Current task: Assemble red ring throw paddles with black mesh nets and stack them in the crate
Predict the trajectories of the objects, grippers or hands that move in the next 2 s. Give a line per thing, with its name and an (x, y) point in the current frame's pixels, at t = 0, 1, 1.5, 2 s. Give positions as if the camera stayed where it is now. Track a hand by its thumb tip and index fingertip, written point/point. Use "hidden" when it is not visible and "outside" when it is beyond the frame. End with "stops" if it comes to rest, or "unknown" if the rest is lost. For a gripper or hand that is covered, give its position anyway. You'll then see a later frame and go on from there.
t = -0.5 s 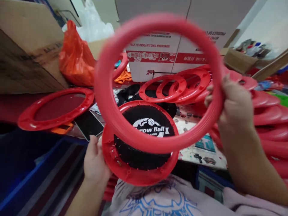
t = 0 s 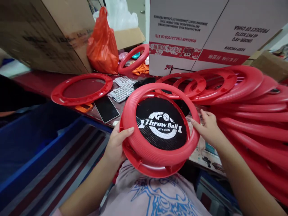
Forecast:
red ring with black Throw Ball mesh: (158, 132) (135, 87) (150, 95) (154, 95)
red ribbed cover ring: (161, 124) (186, 89) (165, 98) (168, 93)
left hand: (136, 127)/(134, 116) (140, 165)/(117, 116) unknown
right hand: (190, 118)/(194, 112) (160, 165)/(166, 124) (155, 166)/(154, 127) (155, 161)/(149, 139)

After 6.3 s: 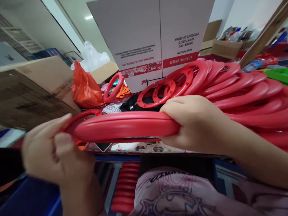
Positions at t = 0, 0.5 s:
red ring with black Throw Ball mesh: (127, 131) (136, 137)
red ribbed cover ring: (127, 119) (136, 126)
right hand: (163, 128)/(167, 128) (155, 132)/(160, 136)

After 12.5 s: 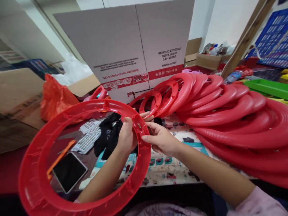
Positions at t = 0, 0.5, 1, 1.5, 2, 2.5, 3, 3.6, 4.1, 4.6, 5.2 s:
red ring half with inner pegs: (86, 161) (103, 143) (112, 138) (113, 138) (115, 138) (116, 142) (118, 145) (116, 144) (115, 146) (122, 145) (119, 153)
left hand: (128, 115)/(146, 114) (153, 141)/(150, 127) (157, 148)/(154, 132) (164, 156)/(163, 134) (165, 155)/(163, 138) (165, 153)/(163, 138) (168, 156)/(166, 143) (166, 155)/(164, 138) (169, 161)/(164, 143) unknown
right hand: (140, 137)/(137, 126) (160, 136)/(159, 139) (161, 139)/(163, 144) (159, 142)/(159, 147) (160, 141)/(160, 147) (160, 144)/(164, 147) (162, 145)/(167, 150) (164, 139)/(165, 145) (163, 139)/(164, 144) (160, 144)/(165, 146) (162, 139)/(163, 144)

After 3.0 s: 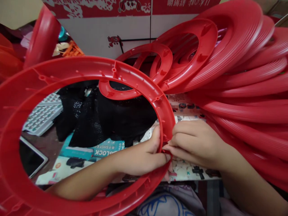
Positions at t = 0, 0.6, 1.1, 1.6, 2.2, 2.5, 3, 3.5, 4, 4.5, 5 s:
red ring half with inner pegs: (86, 139) (80, 142) (78, 144) (91, 147) (88, 158) (90, 158) (95, 158) (91, 163) (80, 158) (83, 157) (90, 164)
left hand: (172, 156)/(166, 130) (171, 156)/(165, 125) (174, 164)/(163, 130) unknown
right hand: (168, 145)/(174, 150) (173, 138)/(172, 143) (173, 139)/(172, 144) (166, 144)/(170, 143) (172, 140)/(170, 145) (173, 145)/(170, 148) (177, 150)/(177, 151) (171, 147)/(169, 150) (164, 141)/(168, 139) (170, 136)/(167, 138) (165, 138)/(165, 136)

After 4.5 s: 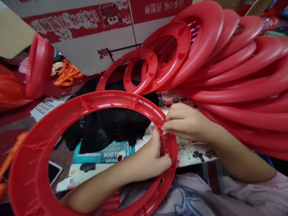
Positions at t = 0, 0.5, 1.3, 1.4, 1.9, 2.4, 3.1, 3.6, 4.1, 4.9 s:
red ring half with inner pegs: (94, 157) (101, 161) (98, 151) (98, 152) (116, 155) (98, 153) (108, 157) (108, 157) (110, 157) (111, 152)
left hand: (170, 156)/(168, 127) (168, 142)/(164, 124) (168, 162)/(169, 136) (168, 163)/(169, 135) (175, 149)/(179, 137) (166, 151)/(167, 126) (172, 164)/(176, 137) (174, 170)/(178, 137) unknown
right hand: (165, 128)/(163, 131) (161, 130)/(162, 129) (168, 133)/(166, 138) (167, 133)/(166, 138) (169, 133)/(168, 138) (166, 134)/(165, 136) (170, 133)/(169, 139) (172, 136)/(175, 143) (171, 138)/(179, 144) (166, 135)/(176, 130)

